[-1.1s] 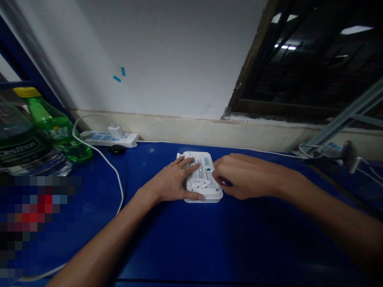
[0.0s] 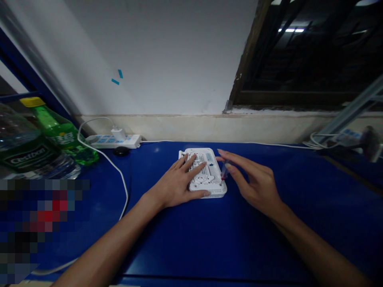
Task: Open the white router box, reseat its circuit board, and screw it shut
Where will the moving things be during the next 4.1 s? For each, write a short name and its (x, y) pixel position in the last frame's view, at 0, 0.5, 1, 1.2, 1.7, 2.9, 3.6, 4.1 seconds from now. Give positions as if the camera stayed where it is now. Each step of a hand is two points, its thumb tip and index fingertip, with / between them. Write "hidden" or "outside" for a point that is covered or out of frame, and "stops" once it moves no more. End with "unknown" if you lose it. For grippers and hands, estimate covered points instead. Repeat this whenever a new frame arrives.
right hand: (226, 171)/(221, 156) (231, 171)/(221, 156) (229, 172)/(220, 159) (229, 170)/(220, 157) (232, 170)/(220, 156) (229, 172)/(220, 162) stops

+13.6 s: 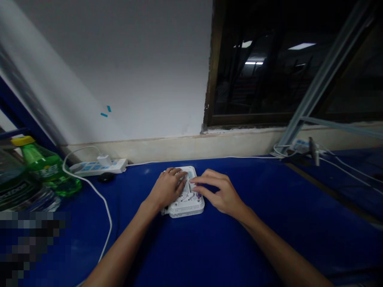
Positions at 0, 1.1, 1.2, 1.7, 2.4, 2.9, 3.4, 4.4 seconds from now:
white router box: (183, 191) (184, 190) (183, 191) (183, 191) (184, 191) (183, 192) (183, 191) (181, 199)
small screwdriver with translucent handle: (199, 194) (202, 191) (202, 190) (201, 193) (200, 191) (202, 188) (200, 190) (219, 168)
left hand: (185, 180)/(188, 173) (186, 184)/(188, 174) (187, 184)/(190, 174) (187, 184)/(188, 175) (187, 184)/(189, 175) (187, 184)/(188, 174) (187, 185)/(189, 175) (187, 198)/(196, 184)
right hand: (195, 188)/(189, 182) (199, 188)/(192, 179) (203, 185)/(192, 175) (198, 189)/(191, 178) (201, 190)/(192, 175) (198, 193)/(192, 178) (198, 196)/(191, 181) (213, 170)/(219, 153)

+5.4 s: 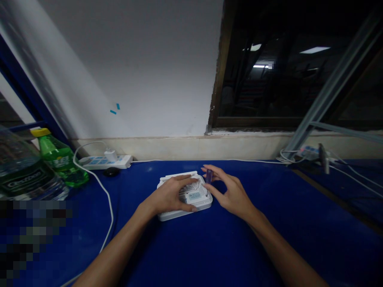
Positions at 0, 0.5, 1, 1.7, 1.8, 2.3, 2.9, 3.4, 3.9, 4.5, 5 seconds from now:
small screwdriver with translucent handle: (209, 180) (210, 185) (208, 187) (208, 189) (206, 186) (208, 186) (207, 190) (208, 190) (208, 189) stops
right hand: (207, 185)/(204, 167) (212, 180)/(203, 167) (210, 181)/(199, 169) (206, 181)/(200, 175) (208, 180)/(198, 170) (211, 180)/(198, 171) (206, 185)/(198, 177) (206, 185)/(201, 178) (207, 183)/(201, 175) (212, 181)/(200, 169) (210, 182)/(200, 172)

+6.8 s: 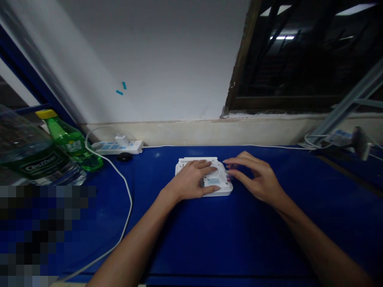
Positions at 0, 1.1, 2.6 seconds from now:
right hand: (230, 171)/(224, 162) (233, 162)/(220, 152) (236, 167)/(224, 152)

